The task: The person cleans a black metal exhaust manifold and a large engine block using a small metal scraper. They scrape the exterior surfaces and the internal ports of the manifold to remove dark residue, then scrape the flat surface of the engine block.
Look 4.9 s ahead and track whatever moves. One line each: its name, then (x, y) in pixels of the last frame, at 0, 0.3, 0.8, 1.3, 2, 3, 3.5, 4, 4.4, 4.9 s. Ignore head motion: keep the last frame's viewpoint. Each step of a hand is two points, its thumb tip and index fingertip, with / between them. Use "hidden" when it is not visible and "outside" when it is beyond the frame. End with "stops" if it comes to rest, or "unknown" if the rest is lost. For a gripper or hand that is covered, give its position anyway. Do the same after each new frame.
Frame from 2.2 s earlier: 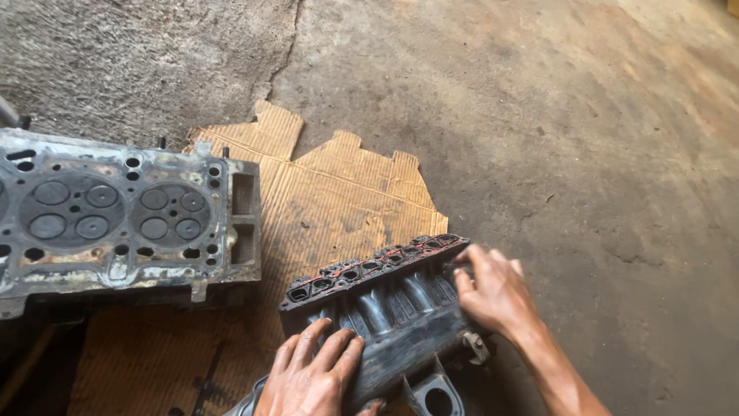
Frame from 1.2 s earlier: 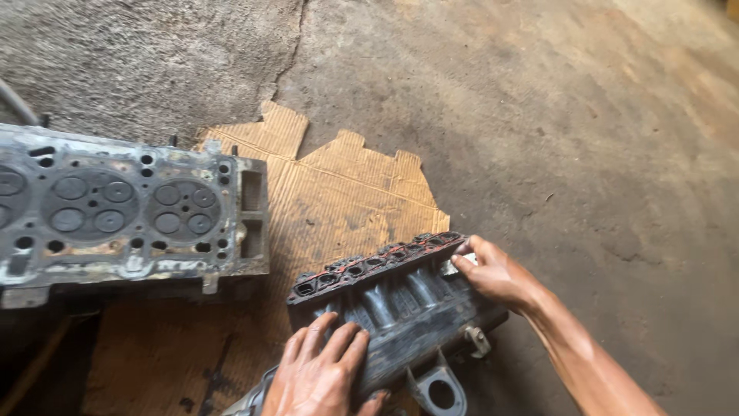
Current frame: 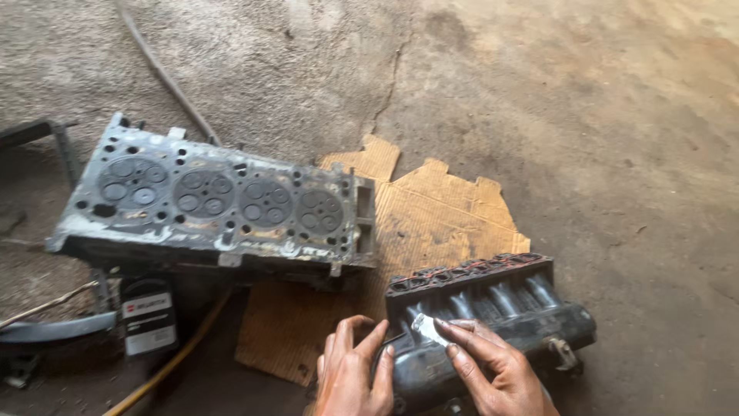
small flat metal scraper: (431, 330) (417, 336) (425, 328) (425, 340) (499, 316) (397, 167) (389, 177) (393, 194) (390, 197) (392, 203)
left hand: (390, 353)/(382, 316) (363, 340)/(343, 304) (381, 353)/(369, 328) (407, 318)/(402, 331) (361, 351)/(359, 321) (353, 289)/(314, 221) stops
right hand: (454, 352)/(441, 326) (440, 355)/(428, 330) (441, 340)/(437, 329) (440, 348)/(435, 340) (514, 329)/(508, 321) (394, 177)/(392, 170) (388, 188)/(383, 177) (393, 207)/(393, 198) (390, 210)/(391, 204) (388, 213)/(389, 204)

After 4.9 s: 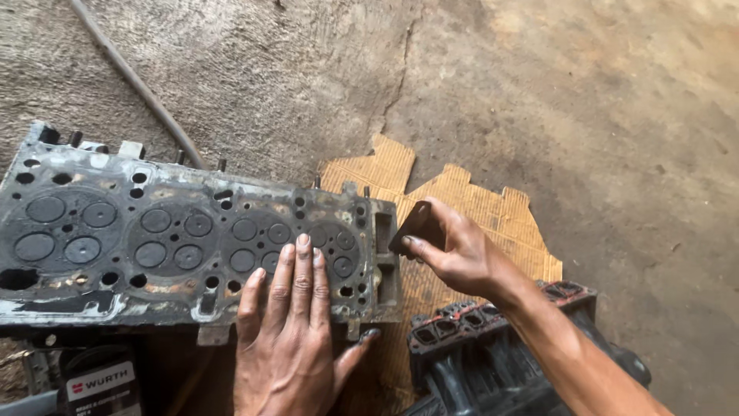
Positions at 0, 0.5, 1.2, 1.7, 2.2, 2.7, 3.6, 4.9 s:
small flat metal scraper: (412, 229) (410, 248) (412, 291) (413, 297) (425, 302) (420, 307) (385, 312) (409, 307)
left hand: (370, 341)/(311, 256) (373, 347)/(316, 255) (371, 349)/(322, 252) (368, 339)/(321, 243) (354, 359)/(331, 230) (347, 358)/(326, 235) (293, 306)/(327, 250) (295, 325)/(324, 250)
right hand: (408, 243)/(408, 229) (414, 264)/(413, 252) (407, 303)/(405, 278) (404, 308)/(407, 283) (416, 308)/(456, 296) (406, 307)/(414, 314) (373, 322)/(394, 321) (393, 309)/(402, 310)

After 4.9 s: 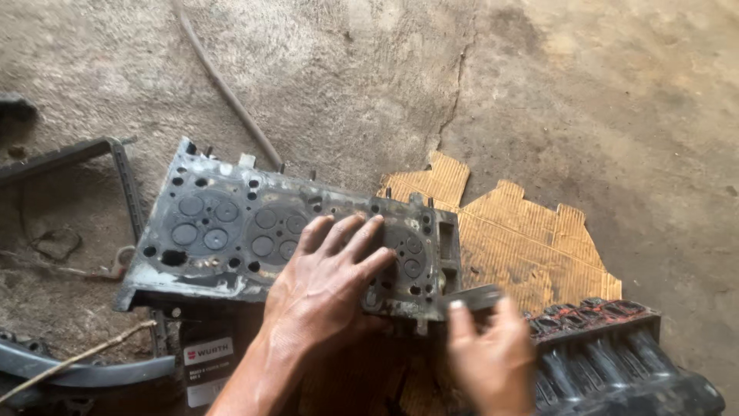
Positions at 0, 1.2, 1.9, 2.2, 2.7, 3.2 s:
small flat metal scraper: (469, 300) (446, 323) (477, 271) (480, 275) (482, 278) (482, 296)
left hand: (367, 308)/(394, 243) (389, 321)/(403, 238) (420, 342)/(395, 226) (420, 341)/(395, 231) (419, 339)/(394, 228) (419, 338)/(398, 223)
right hand: (454, 301)/(462, 304) (444, 343)/(439, 320) (473, 288)/(487, 261) (479, 291)/(495, 262) (477, 296)/(493, 275) (471, 307)/(495, 282)

